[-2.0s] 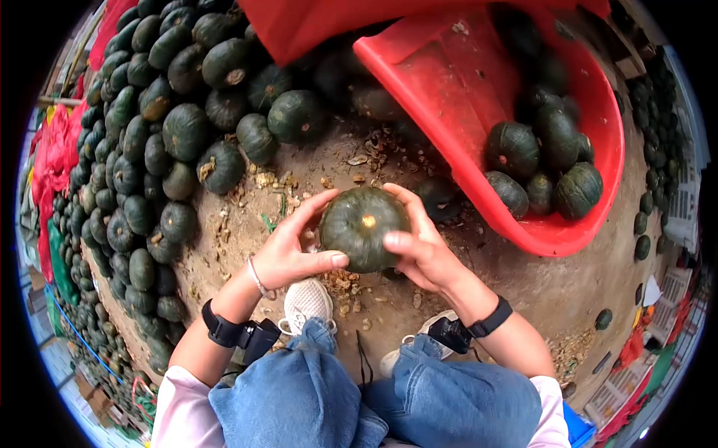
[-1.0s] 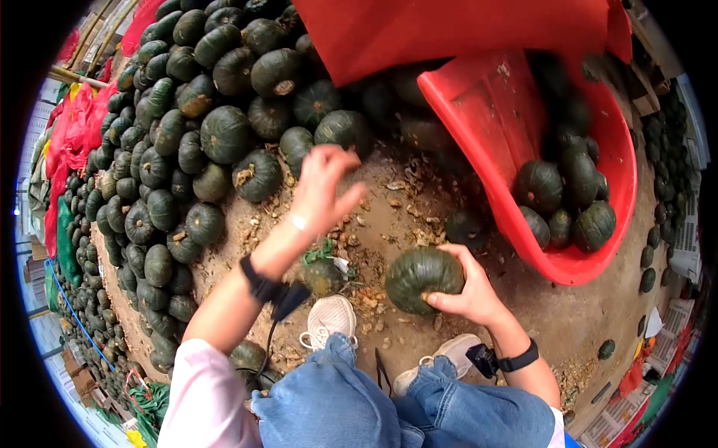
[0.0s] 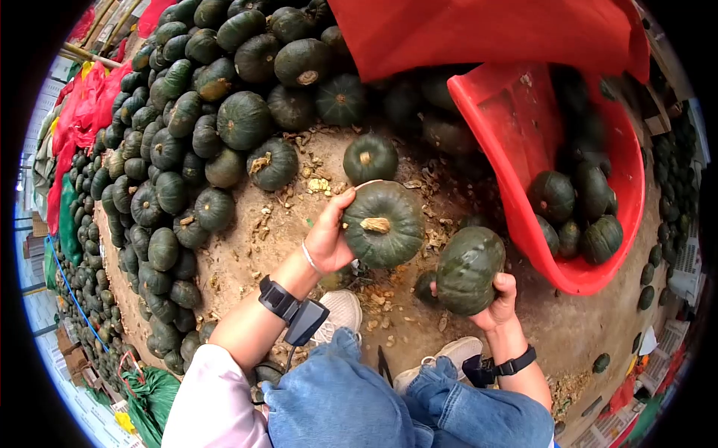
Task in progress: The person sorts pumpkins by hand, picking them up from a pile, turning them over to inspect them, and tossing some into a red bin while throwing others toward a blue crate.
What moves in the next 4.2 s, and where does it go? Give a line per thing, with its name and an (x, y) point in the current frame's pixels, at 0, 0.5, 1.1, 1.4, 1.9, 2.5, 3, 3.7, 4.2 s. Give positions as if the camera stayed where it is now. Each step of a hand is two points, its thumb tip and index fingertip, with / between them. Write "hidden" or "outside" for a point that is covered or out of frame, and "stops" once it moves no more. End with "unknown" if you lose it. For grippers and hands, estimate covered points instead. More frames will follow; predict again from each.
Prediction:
dark green pumpkin with yellow spot: (469, 270) (489, 286) (497, 299) (521, 317) hidden hidden hidden hidden hidden
ribbed green pumpkin with stem: (383, 224) (426, 295) (434, 310) (464, 318) outside hidden hidden hidden hidden
round green pumpkin: (370, 159) (370, 159) (357, 180) (340, 184) (431, 223) (539, 272) hidden hidden hidden
large dark green pumpkin: (243, 120) (243, 120) (243, 120) (243, 120) (243, 120) (243, 120) (243, 120) (277, 146) (348, 221)
left hand: (352, 188)/(384, 183) (391, 269)/(406, 225) (319, 157)/(368, 156) (310, 162)/(355, 165) (597, 270)/(583, 269) (554, 253)/(545, 243) (300, 140)/(279, 107) (227, 143)/(262, 122) (295, 200)/(336, 185)
right hand: (496, 275)/(463, 239) (466, 274)/(451, 264) (489, 276)/(457, 281) (555, 296)/(496, 283) unknown

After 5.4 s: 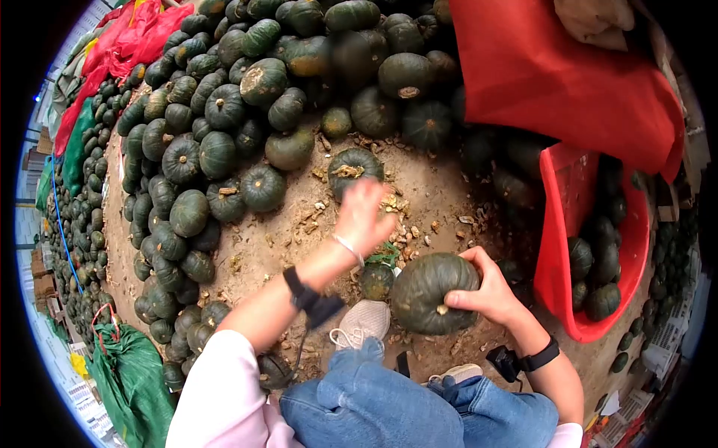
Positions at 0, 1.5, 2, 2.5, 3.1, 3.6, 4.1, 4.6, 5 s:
large dark green pumpkin: (435, 293) (480, 263) (558, 266) (578, 287) (624, 311) (641, 370) (622, 378) (631, 368) (625, 376)
green pumpkin with rough stem: (355, 172) (410, 260) (486, 287) (506, 298) (571, 301) (623, 347) (604, 358) (609, 346) (605, 352)
small dark green pumpkin: (263, 188) (263, 188) (288, 201) (327, 221) (372, 237) (581, 235) (592, 221) stops
dark green pumpkin with pale stem: (427, 124) (427, 124) (427, 124) (427, 124) (427, 124) (427, 124) (419, 110) (429, 188) (426, 228)
left hand: (394, 224)/(391, 196) (394, 222)/(418, 217) (303, 199)/(279, 166) (284, 202)/(327, 191) (337, 204)/(395, 208) (490, 171)/(493, 134) (437, 151)/(445, 104) (392, 168)/(426, 159) (419, 209)/(460, 216)
right hand: (444, 304)/(453, 265) (526, 249)/(476, 237) (523, 269)/(494, 247) (549, 319)/(525, 290) (595, 312)/(572, 271) (634, 358)/(637, 312) (616, 364)/(613, 334) (621, 360)/(620, 319) (592, 359)/(608, 327)

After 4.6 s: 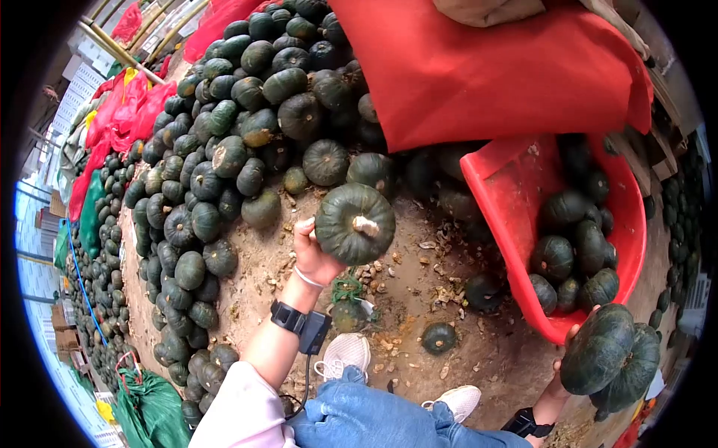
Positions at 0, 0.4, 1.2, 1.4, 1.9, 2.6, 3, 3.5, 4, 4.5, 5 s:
large dark green pumpkin: (630, 367) (627, 377) (619, 377) (623, 416) hidden hidden hidden hidden hidden hidden hidden
green pumpkin with rough stem: (596, 348) (594, 354) (603, 351) (626, 389) hidden hidden hidden hidden hidden hidden hidden
dark green pumpkin with pale stem: (355, 224) (354, 259) (480, 261) (527, 260) (619, 254) hidden hidden hidden hidden hidden hidden
small blue-green pumpkin: (484, 292) (484, 292) (484, 292) (484, 292) (484, 292) (484, 292) (484, 292) (464, 285) (385, 300) stops
brownish green mottled pumpkin: (457, 203) (457, 203) (457, 203) (457, 203) (457, 203) (457, 203) (457, 203) (457, 203) (429, 218) (392, 238) (393, 269)
left hand: (309, 215)/(348, 200) (340, 244)/(383, 244) (498, 307)/(502, 210) (587, 282)/(592, 202) (643, 263)/(645, 228) (620, 244)/(617, 240) (448, 190)/(445, 200) (344, 250)/(345, 236) (455, 222)/(465, 192) (383, 230)/(403, 222) (374, 260)/(381, 249)
right hand: (617, 361)/(609, 313) (579, 365)/(599, 323) (603, 379)/(590, 342) (620, 410)/(620, 370) unknown

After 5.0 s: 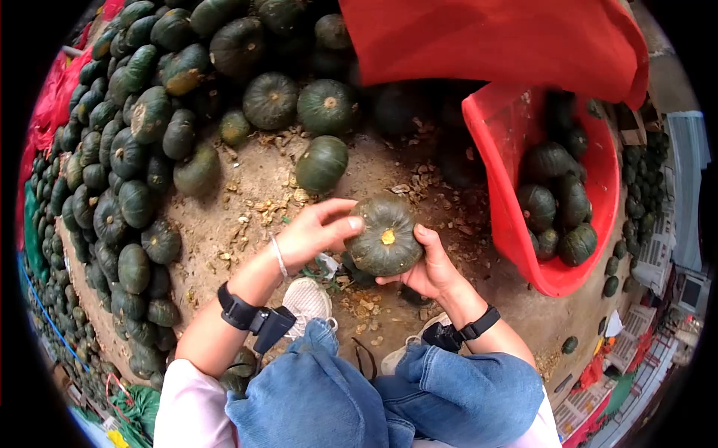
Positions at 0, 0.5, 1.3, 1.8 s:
brownish green mottled pumpkin: (384, 235) (404, 265) (429, 251) (427, 254)
olive green pumpkin: (322, 165) (365, 185) (324, 235) (337, 244)
left hand: (360, 227)/(361, 208) (364, 208)/(365, 155) (285, 201)/(335, 202) (296, 222)/(339, 211)
right hand: (417, 226)/(382, 221) (404, 282)/(417, 242) (439, 264)/(435, 227) (436, 270)/(432, 230)

